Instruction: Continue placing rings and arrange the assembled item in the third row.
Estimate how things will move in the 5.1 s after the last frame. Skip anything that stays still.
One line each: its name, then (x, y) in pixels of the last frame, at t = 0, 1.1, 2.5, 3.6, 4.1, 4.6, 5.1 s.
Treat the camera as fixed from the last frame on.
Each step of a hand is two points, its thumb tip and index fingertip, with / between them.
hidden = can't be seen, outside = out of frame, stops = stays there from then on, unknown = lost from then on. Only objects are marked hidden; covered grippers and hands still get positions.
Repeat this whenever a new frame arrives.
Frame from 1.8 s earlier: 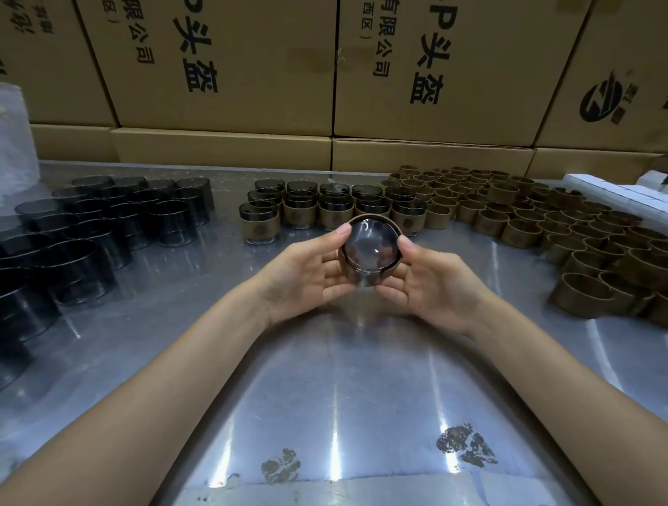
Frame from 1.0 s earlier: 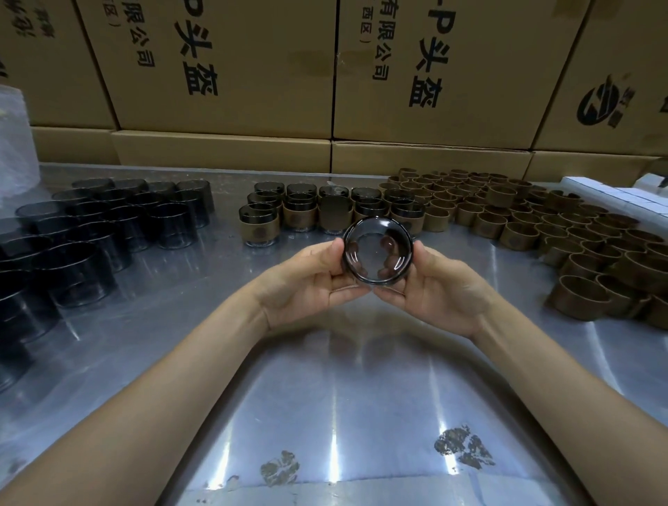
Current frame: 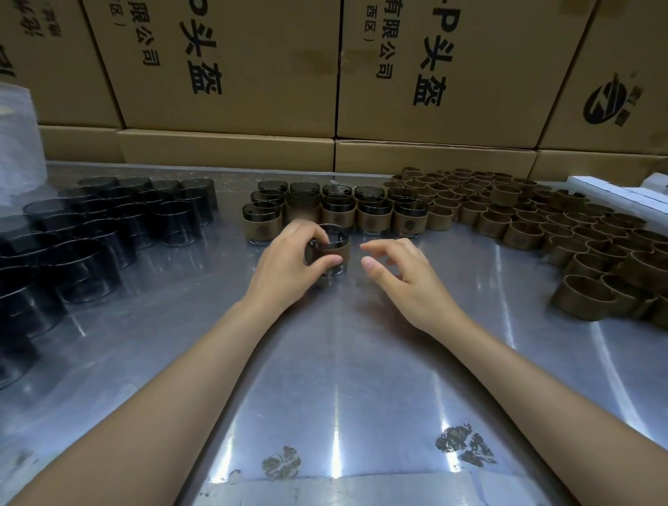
smoked glass with brown sleeve: (329, 250) (305, 228) stops
smoked glass cup: (177, 222) (177, 222) (279, 254) (376, 262) (372, 274) stops
left hand: (338, 256)/(326, 241) (306, 225)/(302, 210) (313, 278)/(311, 273) (342, 264)/(354, 250) (326, 269)/(339, 272) (327, 271)/(334, 264) (331, 267)/(337, 260)
right hand: (364, 258)/(358, 246) (363, 263)/(374, 242) (362, 271)/(370, 248) (366, 262)/(388, 221) (396, 233)/(409, 218) (451, 242)/(468, 237) (461, 232)/(479, 229)

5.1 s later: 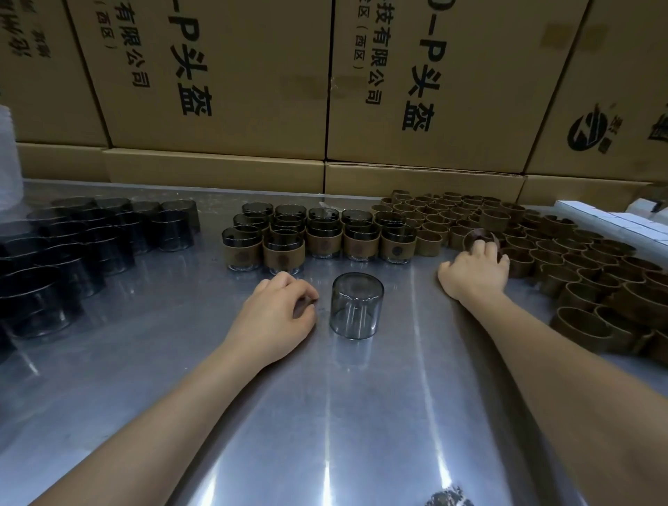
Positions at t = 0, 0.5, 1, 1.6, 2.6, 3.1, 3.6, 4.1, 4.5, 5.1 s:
smoked glass cup: (356, 306) (356, 306) (356, 306) (354, 309) (360, 301) (369, 299) (371, 302) (352, 288) (358, 286) (358, 291)
brown ring sleeve: (481, 243) (429, 273) (441, 252) (354, 278) (355, 283) (367, 274) (368, 281) (360, 273) (357, 284) (355, 298)
left hand: (312, 297)/(320, 288) (312, 300)/(319, 291) (319, 279)/(326, 268) (331, 260)/(355, 255) (364, 289)/(364, 271) (355, 275)/(371, 265) (342, 259)/(362, 265) (341, 263)/(331, 247) (343, 277)/(356, 289) (323, 251)/(364, 282)
right hand: (450, 258)/(469, 255) (409, 288)/(406, 268) (427, 254)/(437, 224) (349, 286)/(354, 242) (368, 277)/(361, 264) (379, 264)/(356, 269) (390, 257)/(370, 262) (377, 278)/(348, 287) (388, 291)/(348, 291) (405, 270)/(349, 279)

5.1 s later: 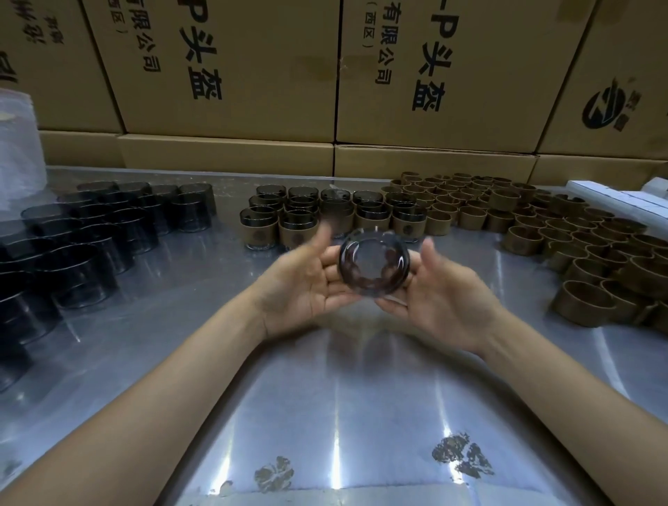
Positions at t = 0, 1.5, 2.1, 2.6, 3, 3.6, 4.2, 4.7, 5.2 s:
smoked glass cup: (374, 262) (336, 231) (336, 232) (334, 225) stops
brown ring sleeve: (374, 265) (336, 239) (336, 239) (331, 233) stops
smoked glass cup: (191, 213) (191, 213) (191, 213) (191, 213) (187, 207) (191, 229) (337, 265) (336, 246) (346, 264)
left hand: (343, 224)/(379, 255) (293, 256)/(289, 222) (280, 246)/(281, 223) (225, 238)/(217, 227) (223, 232)/(211, 231) (231, 253)/(218, 265) (358, 295)/(358, 298) (335, 266)/(350, 255) (342, 284)/(325, 273)
right hand: (419, 239)/(366, 251) (346, 239)/(359, 202) (351, 235)/(366, 222) (357, 255)/(362, 257) (355, 257)/(358, 258) (353, 258)/(355, 256) (355, 239)/(347, 265) (337, 236)/(341, 236) (329, 269)/(346, 236)

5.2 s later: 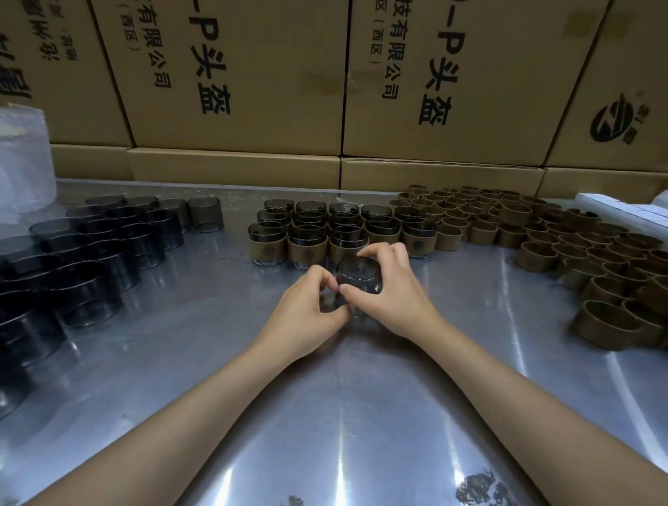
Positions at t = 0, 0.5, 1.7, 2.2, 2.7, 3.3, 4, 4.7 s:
smoked glass cup: (358, 283) (359, 286) (359, 286) (359, 286) (366, 296) (368, 289) (368, 284) (360, 282)
brown ring sleeve: (509, 236) (509, 236) (456, 253) (390, 261) (369, 268) (370, 257) (371, 254) (362, 263)
left hand: (353, 303)/(336, 291) (354, 303)/(334, 295) (352, 303)/(336, 296) (364, 303)/(339, 251) (364, 275)/(360, 254) (358, 254)/(373, 255) (346, 245)/(365, 253) (341, 249)/(356, 250)
right hand: (339, 287)/(357, 253) (451, 259)/(475, 241) (465, 240)/(455, 246) (399, 230)/(391, 251) (388, 241)/(362, 255) (369, 246)/(374, 246) (385, 242)/(363, 250) (375, 260)/(348, 284)

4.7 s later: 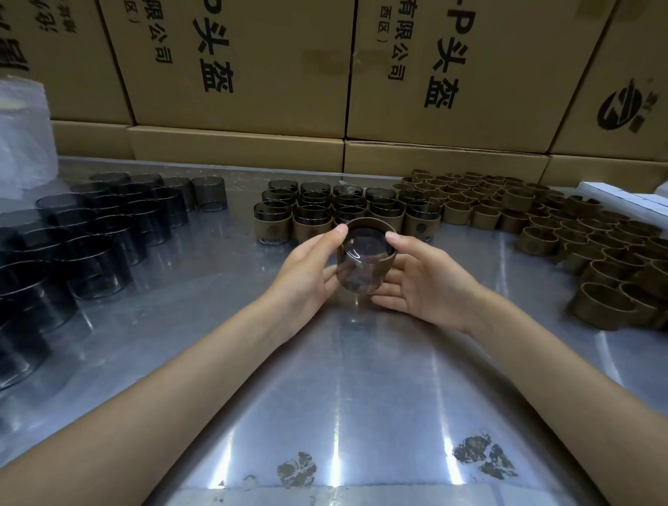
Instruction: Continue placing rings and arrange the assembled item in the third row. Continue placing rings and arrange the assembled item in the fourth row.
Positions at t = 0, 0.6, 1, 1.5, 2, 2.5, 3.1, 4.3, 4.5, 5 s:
smoked glass cup: (365, 260) (384, 252) (388, 253) (376, 274) (400, 252) (396, 236) (395, 231) stops
brown ring sleeve: (368, 240) (383, 260) (388, 260) (376, 269) (399, 259) (393, 244) (393, 238) stops
left hand: (348, 226)/(362, 228) (357, 230)/(388, 249) (358, 245)/(390, 253) (337, 214)/(370, 259) (303, 220)/(310, 210) (267, 213)/(271, 205) (270, 209)/(270, 211) (217, 216)/(224, 201) (231, 215)/(233, 201) (233, 216)/(222, 214)
right hand: (381, 237)/(354, 262) (424, 241)/(372, 246) (431, 245)/(375, 242) (386, 244)/(376, 258) (402, 249)/(403, 247) (401, 238)/(405, 219) (396, 235)/(407, 211) (409, 245)/(413, 263) stops

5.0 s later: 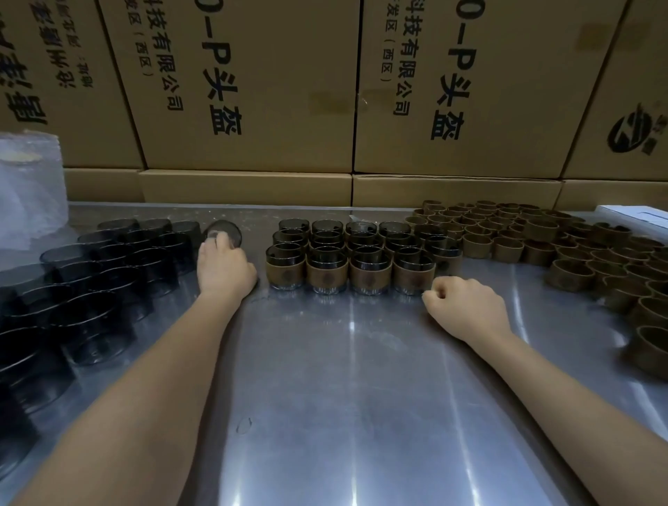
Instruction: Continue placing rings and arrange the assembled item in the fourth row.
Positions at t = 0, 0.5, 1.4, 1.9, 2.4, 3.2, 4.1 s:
smoked glass cup: (222, 236) (232, 269) (396, 328) (414, 330) (403, 325) stops
brown ring sleeve: (570, 275) (570, 275) (570, 275) (570, 275) (570, 275) (543, 267) (540, 282)
left hand: (242, 260)/(231, 258) (254, 293)/(246, 289) (429, 401)/(426, 412) (401, 342)/(410, 317) (376, 345)/(371, 308) (375, 344)/(377, 323) (377, 345)/(378, 324)
right hand: (431, 286)/(438, 305) (433, 288)/(440, 300) (392, 295)/(395, 339) (401, 333)/(397, 300) (519, 298)/(547, 284) (544, 284)/(554, 284) (511, 283)/(523, 280)

